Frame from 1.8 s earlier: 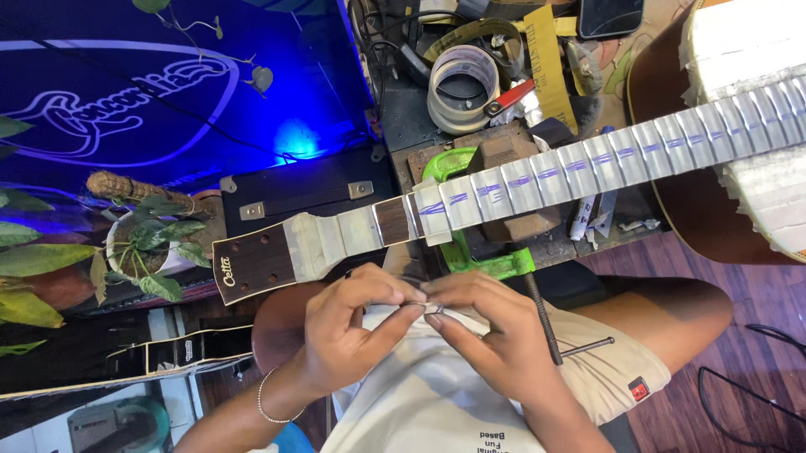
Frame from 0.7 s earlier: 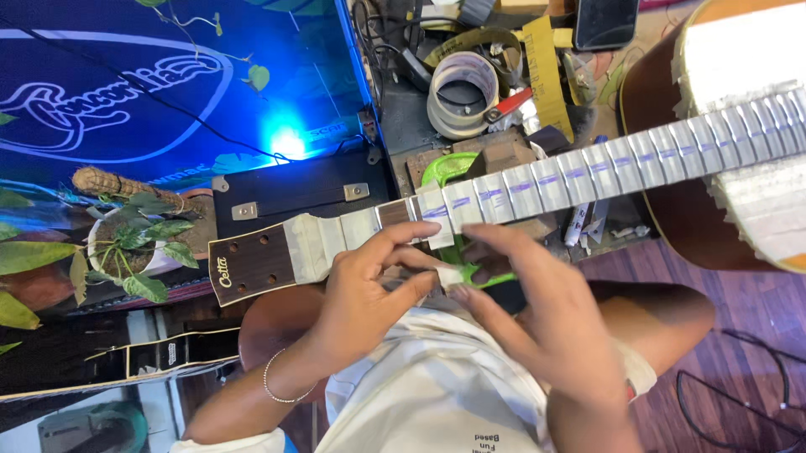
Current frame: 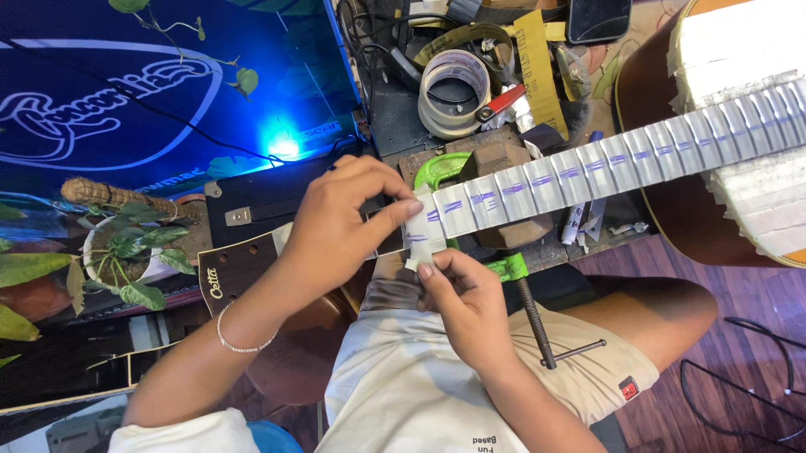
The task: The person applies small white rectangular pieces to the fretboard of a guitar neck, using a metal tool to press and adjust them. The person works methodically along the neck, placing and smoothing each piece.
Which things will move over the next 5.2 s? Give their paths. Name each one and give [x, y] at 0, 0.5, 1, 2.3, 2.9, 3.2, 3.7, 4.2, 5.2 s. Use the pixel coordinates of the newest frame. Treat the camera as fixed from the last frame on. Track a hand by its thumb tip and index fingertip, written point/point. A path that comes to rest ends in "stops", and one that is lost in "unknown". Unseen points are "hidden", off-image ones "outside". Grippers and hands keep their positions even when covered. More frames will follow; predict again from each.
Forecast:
left hand: [415, 205]/[410, 203] [403, 189]/[404, 192] [402, 189]/[401, 192] [401, 187]/[398, 191] [400, 187]/[399, 191] [406, 192]/[401, 198] [426, 243]/[416, 198] [414, 188]/[404, 205] [398, 176]/[408, 185]
right hand: [425, 266]/[425, 285] [426, 250]/[420, 268] [424, 254]/[414, 269] [421, 251]/[413, 269] [423, 251]/[414, 271] [426, 255]/[417, 275] [472, 244]/[467, 255] [417, 244]/[420, 173] [406, 205]/[408, 161]

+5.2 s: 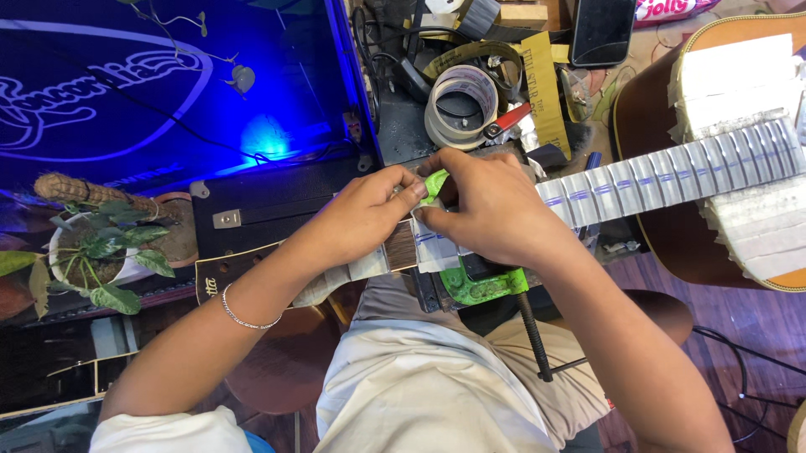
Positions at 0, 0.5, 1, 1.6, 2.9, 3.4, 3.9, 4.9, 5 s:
steel snap-off blade: [595, 230] [595, 230] [595, 230] [595, 230] [643, 268] [505, 226] [457, 253] [445, 253] [446, 257]
crumpled tape scrap with blue mark: [591, 245] [591, 245] [591, 245] [591, 245] [658, 316] [483, 292] [387, 173] [396, 173] [395, 172]
left hand: [415, 188]/[422, 197] [420, 189]/[416, 201] [422, 192]/[425, 188] [425, 230]/[435, 194] [433, 214]/[433, 191] [481, 305]/[465, 309] [412, 186]/[391, 192] [414, 202]/[392, 190] [414, 203]/[392, 191]
right hand: [424, 219]/[424, 173] [438, 274]/[424, 180] [434, 240]/[429, 177] [616, 244]/[618, 242] [671, 308]/[656, 296] [498, 293]/[509, 278] [478, 293]/[473, 253] [472, 292]/[460, 252] [473, 295]/[462, 255]

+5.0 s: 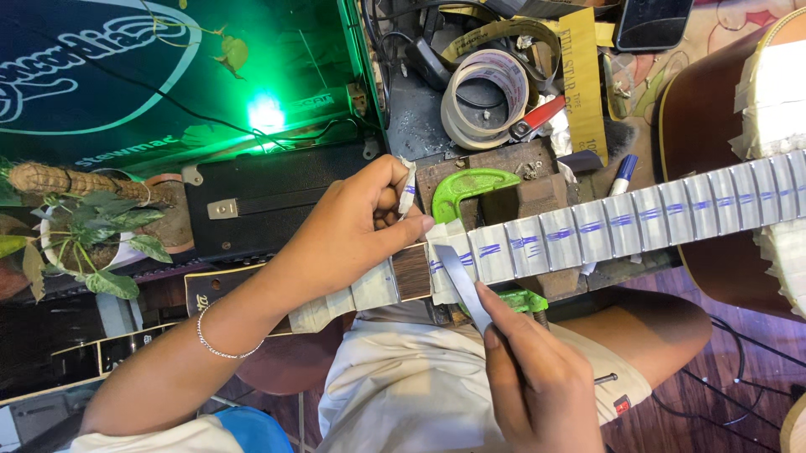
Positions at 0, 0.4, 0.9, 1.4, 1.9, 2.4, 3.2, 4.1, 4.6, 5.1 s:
steel snap-off blade: [462, 288] [476, 330] [485, 287] [465, 283] [468, 365] [485, 362] [494, 336] [508, 354] [518, 354] [515, 356]
crumpled tape scrap with blue mark: [407, 187] [407, 186] [407, 184] [406, 185] [435, 247] [436, 226] [372, 143] hidden hidden hidden
left hand: [428, 224]/[403, 211] [429, 219]/[409, 207] [433, 222]/[409, 207] [427, 221]/[402, 208] [442, 289]/[437, 262] [438, 258]/[434, 242] [364, 165]/[385, 159] [431, 302]/[406, 330] [432, 298]/[437, 315] [434, 292]/[435, 295]
right hand: [493, 337]/[481, 289] [511, 373]/[494, 331] [517, 337]/[507, 290] [496, 327]/[485, 284] [511, 395]/[486, 366] [524, 399]/[508, 363] [523, 380]/[517, 338] [531, 399]/[533, 362] [540, 401]/[543, 364] [540, 402]/[542, 366]

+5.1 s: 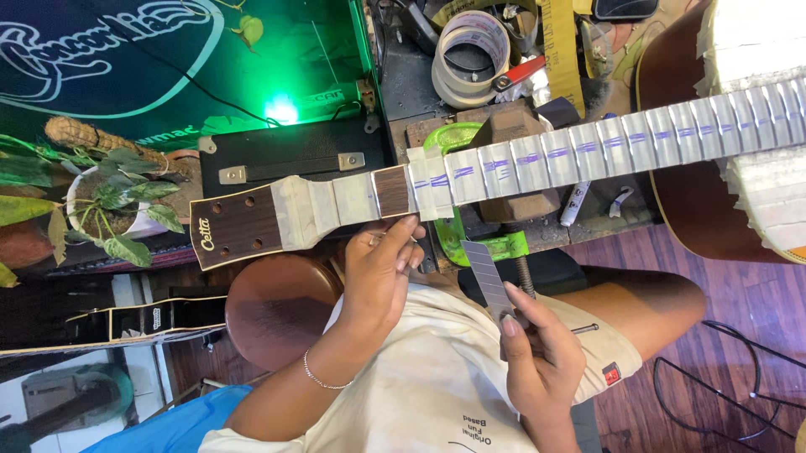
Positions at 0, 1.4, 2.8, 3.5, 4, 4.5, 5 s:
steel snap-off blade: [487, 282] [490, 275] [394, 224] [393, 225] [387, 216] [393, 218] [397, 215]
crumpled tape scrap with blue mark: hidden [381, 163] [330, 154] [335, 161] stops
left hand: [413, 220]/[414, 225] [385, 166]/[399, 160] [339, 141]/[338, 165] [333, 163]/[358, 148] [342, 165]/[360, 152] [355, 158]/[368, 155] [353, 159]/[364, 159]
right hand: [509, 322]/[512, 290] [512, 315]/[515, 284] [400, 265]/[409, 219] [398, 264]/[408, 220] [391, 253]/[400, 212] [398, 256]/[406, 212] [403, 253]/[409, 210]

